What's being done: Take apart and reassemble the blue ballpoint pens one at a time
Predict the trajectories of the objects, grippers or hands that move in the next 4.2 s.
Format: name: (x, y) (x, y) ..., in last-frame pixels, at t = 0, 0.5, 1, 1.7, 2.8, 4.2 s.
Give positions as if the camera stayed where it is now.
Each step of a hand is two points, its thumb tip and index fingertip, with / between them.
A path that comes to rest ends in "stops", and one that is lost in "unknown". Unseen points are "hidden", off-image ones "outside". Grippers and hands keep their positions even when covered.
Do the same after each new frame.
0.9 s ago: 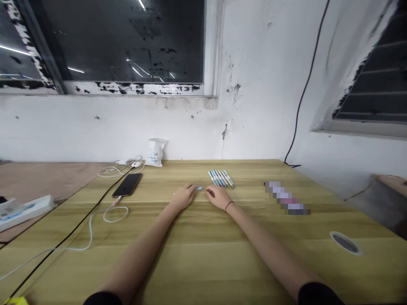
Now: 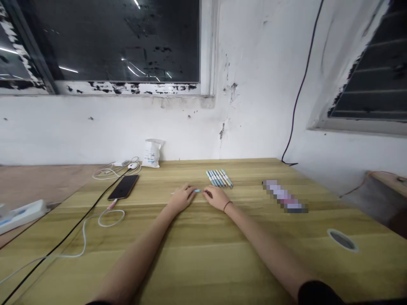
right hand: (205, 193)/(204, 194) (208, 192)/(205, 192) (211, 187)/(209, 185) (207, 190)/(206, 189) (204, 191)/(203, 192) (203, 190)/(204, 192)

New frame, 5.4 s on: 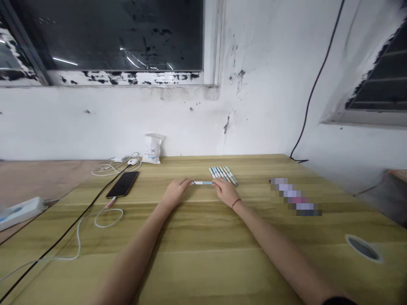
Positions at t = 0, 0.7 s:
blue and white ballpoint pen: (203, 183) (242, 172)
right hand: (216, 185)/(211, 187) (248, 175)/(246, 178)

